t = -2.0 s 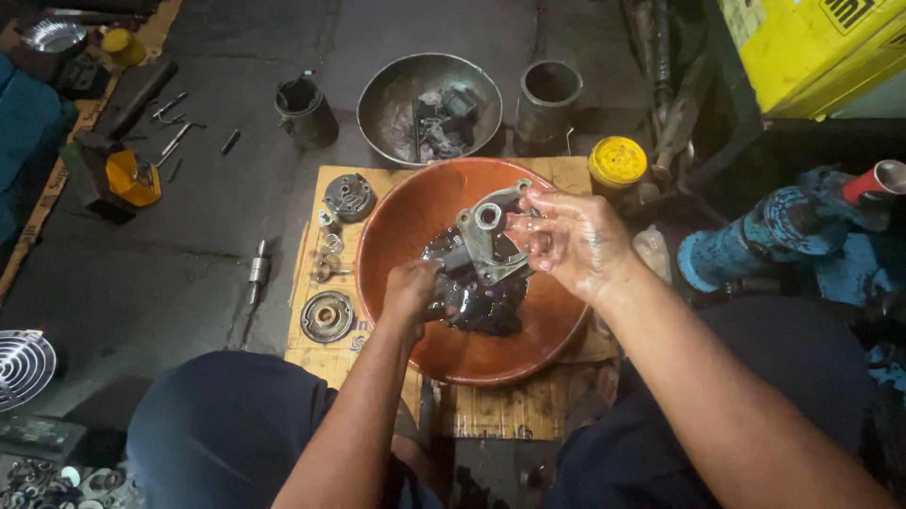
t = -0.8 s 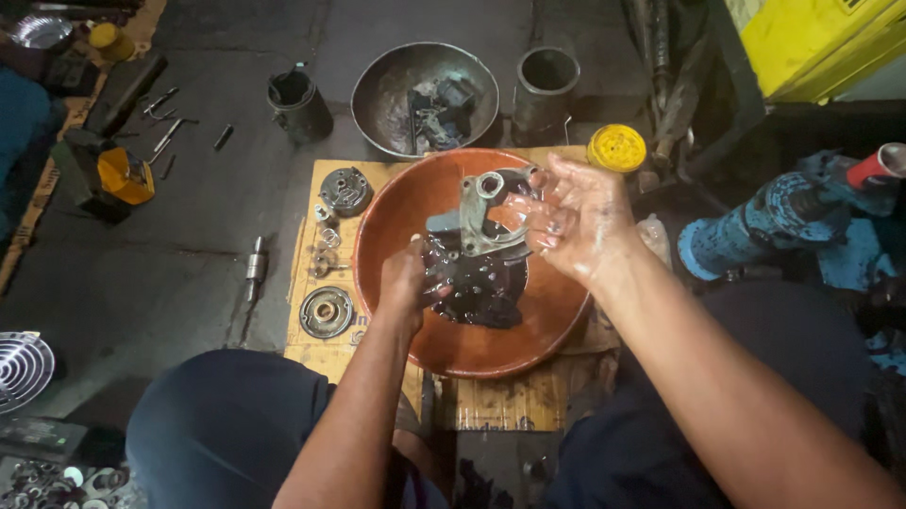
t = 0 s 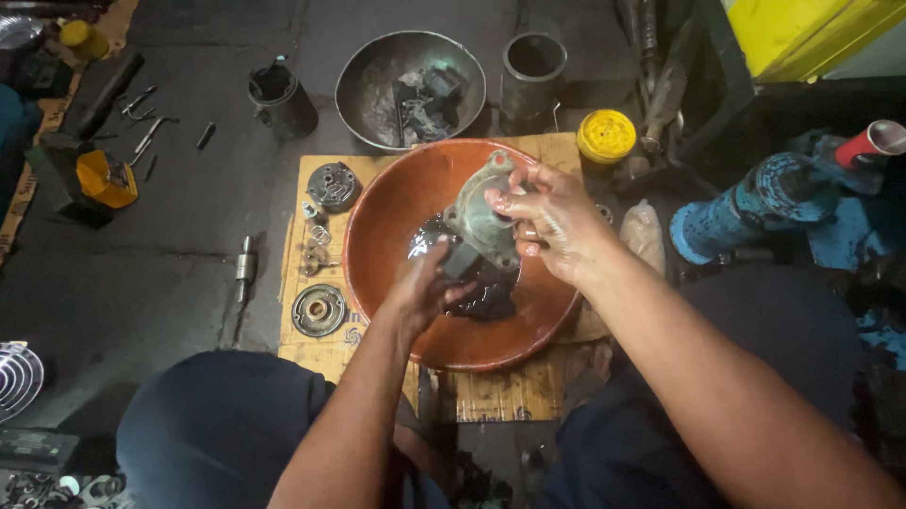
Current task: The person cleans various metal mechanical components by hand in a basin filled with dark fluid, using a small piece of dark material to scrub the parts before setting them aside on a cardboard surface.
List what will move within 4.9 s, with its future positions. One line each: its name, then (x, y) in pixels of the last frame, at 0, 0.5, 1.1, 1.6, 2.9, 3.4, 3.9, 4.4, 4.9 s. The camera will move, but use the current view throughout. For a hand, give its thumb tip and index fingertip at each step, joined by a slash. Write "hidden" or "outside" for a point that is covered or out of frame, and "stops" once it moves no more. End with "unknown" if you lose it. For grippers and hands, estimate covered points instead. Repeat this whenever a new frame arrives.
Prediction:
cast metal starter housing: (488, 215) (465, 180) (481, 173) (485, 181) (487, 172) (488, 172) (491, 176) (504, 189) (532, 175)
small dark abrasive strip: (460, 259) (398, 213) (413, 218) (414, 218) (432, 196) (435, 198) (434, 201) (472, 207) hidden
left hand: (443, 239)/(461, 246) (420, 205)/(390, 198) (431, 225)/(405, 209) (430, 240)/(408, 223) (426, 238)/(427, 230) (433, 246)/(432, 228) (437, 246)/(439, 227) (479, 249)/(484, 230) (456, 205)/(458, 183)
right hand: (491, 197)/(514, 186) (488, 205)/(492, 184) (522, 173)/(518, 190) (540, 170)/(517, 157) (562, 159)/(525, 156) (564, 156)/(536, 151) (580, 139)/(540, 141) (553, 170)/(532, 170) (577, 155)/(561, 161)

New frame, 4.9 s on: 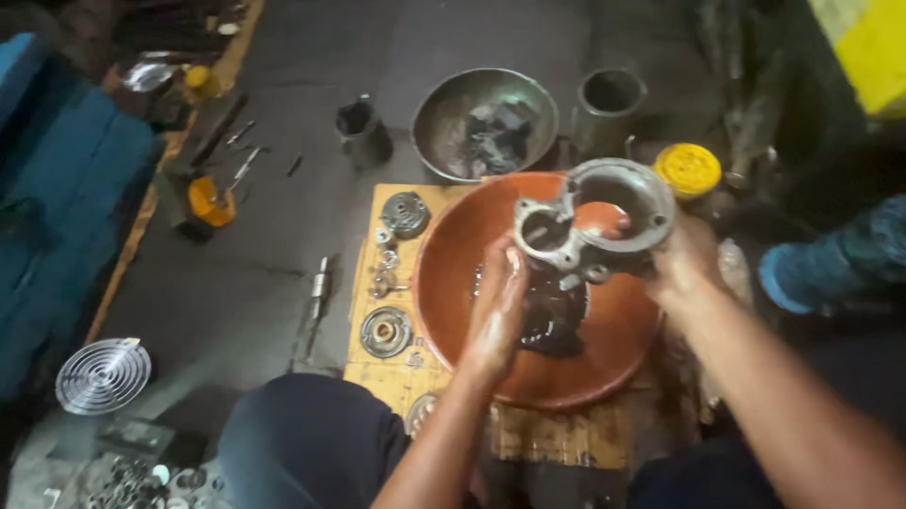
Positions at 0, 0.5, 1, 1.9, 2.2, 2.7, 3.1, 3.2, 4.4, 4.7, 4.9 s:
cast metal starter housing: (597, 219) (585, 254) (562, 311) (533, 302) (531, 295) (535, 310) (535, 326) (535, 321) (510, 274) (519, 278) (516, 279)
dark soaked rag: (559, 341) (559, 341) hidden hidden hidden hidden hidden hidden hidden (577, 352) (581, 333)
left hand: (524, 254)/(524, 229) (514, 247)/(545, 251) (544, 282)/(546, 293) (502, 266)/(508, 300) (503, 261)/(499, 283) (509, 262)/(502, 309) (524, 273)/(520, 309) (521, 269)/(522, 304) (503, 233)/(475, 246) (496, 234)/(488, 256) (497, 233)/(490, 258)
right hand: (646, 202)/(628, 206) (637, 220)/(626, 225) (600, 259)/(588, 271) (568, 274)/(558, 269) (563, 288)/(549, 258) (577, 293)/(552, 255) (579, 293)/(543, 265) (579, 276)/(556, 260) (556, 364)/(554, 354) (562, 339)/(561, 343) (573, 321)/(574, 317)

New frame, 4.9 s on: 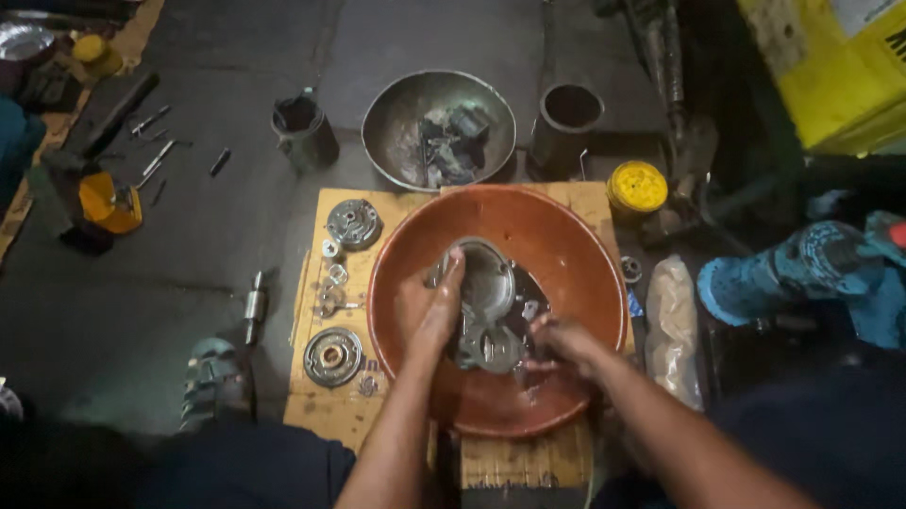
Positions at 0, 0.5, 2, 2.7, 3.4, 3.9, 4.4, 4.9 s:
dark soaked rag: (539, 353) (550, 330) (567, 336) (571, 328) (573, 337) (564, 335) (573, 336) (557, 315)
left hand: (461, 253)/(450, 277) (450, 253)/(430, 269) (460, 256)/(436, 274) stops
right hand: (529, 338)/(529, 333) (539, 300)/(541, 322) (565, 304)/(551, 310) (561, 306)/(558, 303) (577, 293)/(572, 308) (578, 299)/(568, 314) (575, 296)/(573, 314) (560, 296)/(548, 297)

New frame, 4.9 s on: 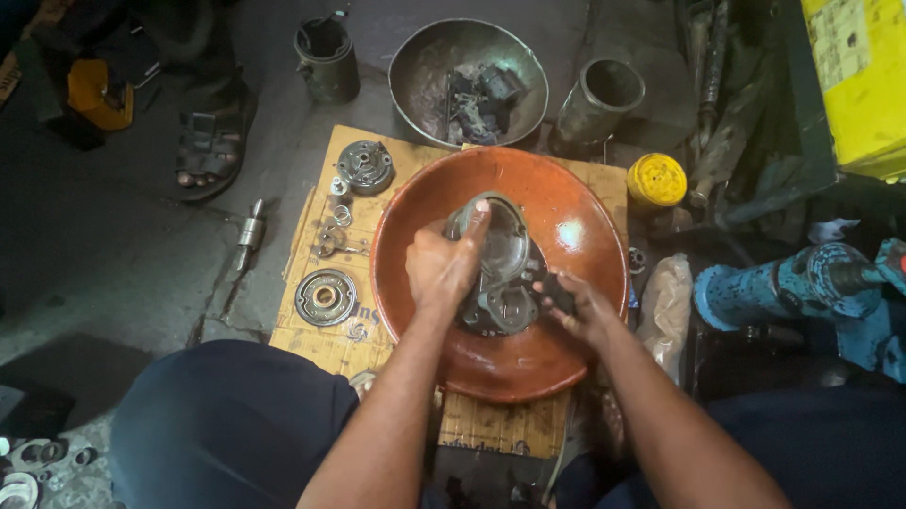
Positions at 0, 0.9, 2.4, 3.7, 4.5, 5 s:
cast metal starter housing: (498, 260) (497, 262) (498, 261) (524, 281) (529, 295) (540, 306)
dark soaked rag: (556, 294) (567, 316) (552, 250) (598, 262) (558, 267) (545, 242)
left hand: (487, 210)/(455, 225) (489, 214)/(456, 226) (491, 215)/(459, 225) (523, 231)/(505, 224) (530, 242)/(523, 240) (560, 263)/(537, 247)
right hand: (563, 275)/(550, 275) (568, 282)/(571, 300) (543, 263)/(539, 237) (595, 283)/(590, 238) (594, 273)/(582, 252) (549, 340)/(535, 317)

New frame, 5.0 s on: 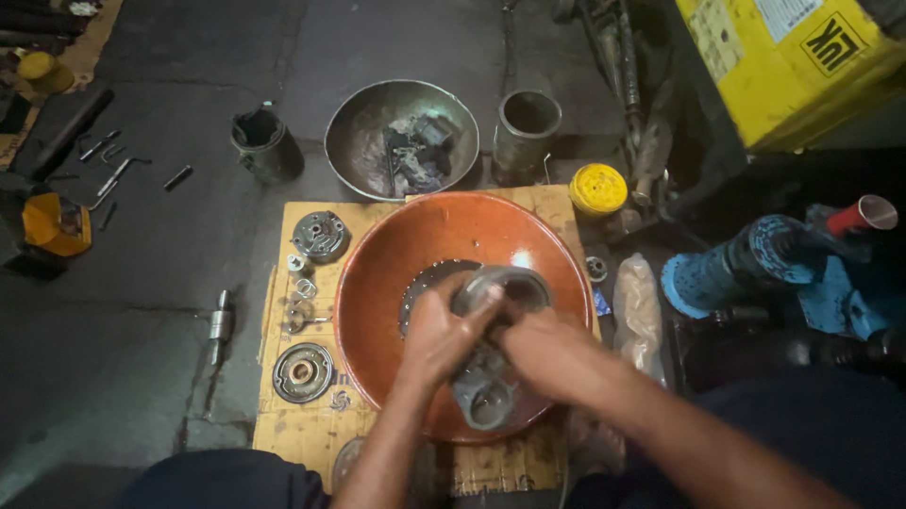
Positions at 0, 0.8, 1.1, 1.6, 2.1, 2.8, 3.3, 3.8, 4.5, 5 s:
cast metal starter housing: (495, 336) (495, 267) (503, 270) (495, 268) (508, 276) (494, 267) (511, 273) (488, 263) (492, 271) (494, 272)
dark soaked rag: (484, 276) (469, 246) (478, 248) (459, 259) (487, 248) (473, 249) (495, 249) (513, 255) (542, 264) (533, 269)
left hand: (500, 293)/(484, 279) (526, 313)/(473, 256) (546, 337)/(432, 235) (534, 344)/(414, 227) (519, 346)/(426, 222) (519, 334)/(406, 221) (526, 341)/(429, 220) (507, 324)/(405, 214) (504, 326)/(487, 259) (498, 333)/(491, 263)
right hand: (518, 364)/(502, 344) (520, 307)/(512, 301) (544, 300)/(517, 263) (505, 308)/(489, 265) (533, 316)/(476, 259) (529, 324)/(505, 307) (522, 322)/(496, 281) (550, 299)/(538, 275) (561, 259)/(548, 231) (556, 272)/(551, 255)

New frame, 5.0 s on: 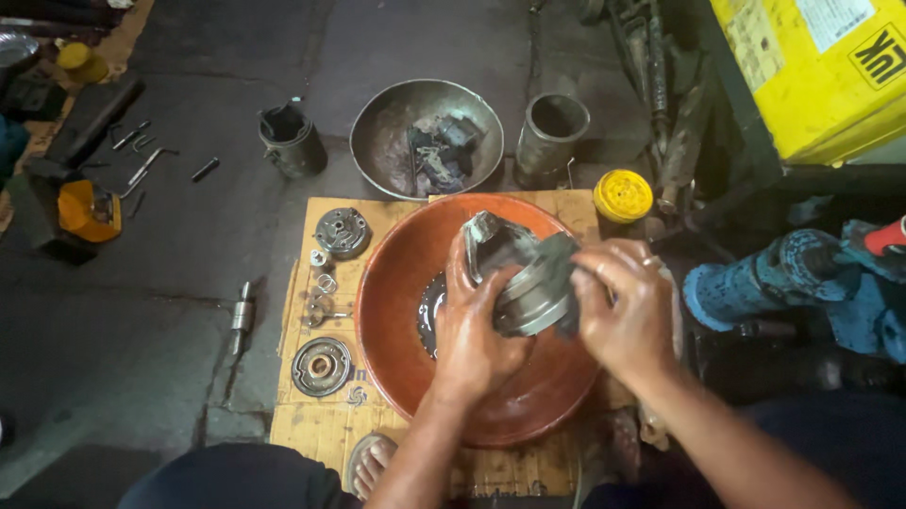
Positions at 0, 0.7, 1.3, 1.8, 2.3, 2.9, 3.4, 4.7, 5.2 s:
cast metal starter housing: (518, 276) (501, 287) (502, 309) (507, 316) (506, 305) (484, 292) (512, 333) (480, 284) (536, 265)
dark soaked rag: (558, 274) (528, 275) (567, 321) (541, 249) (541, 320) (502, 296) (541, 265) (532, 336) (632, 235)
left hand: (519, 337)/(516, 266) (521, 340)/(503, 275) (486, 339)/(472, 266) (503, 344)/(489, 277) (504, 344)/(482, 274) (514, 335)/(492, 281) (525, 357)/(472, 271) (463, 289)/(499, 283) (425, 264)/(478, 268)
right hand: (582, 279)/(578, 261) (578, 313)/(545, 290) (563, 286)/(553, 272) (550, 262)/(541, 252) (566, 270)/(539, 269) (535, 333)/(526, 321) (562, 312)/(552, 274) (530, 299)/(531, 271) (605, 255)/(626, 236)

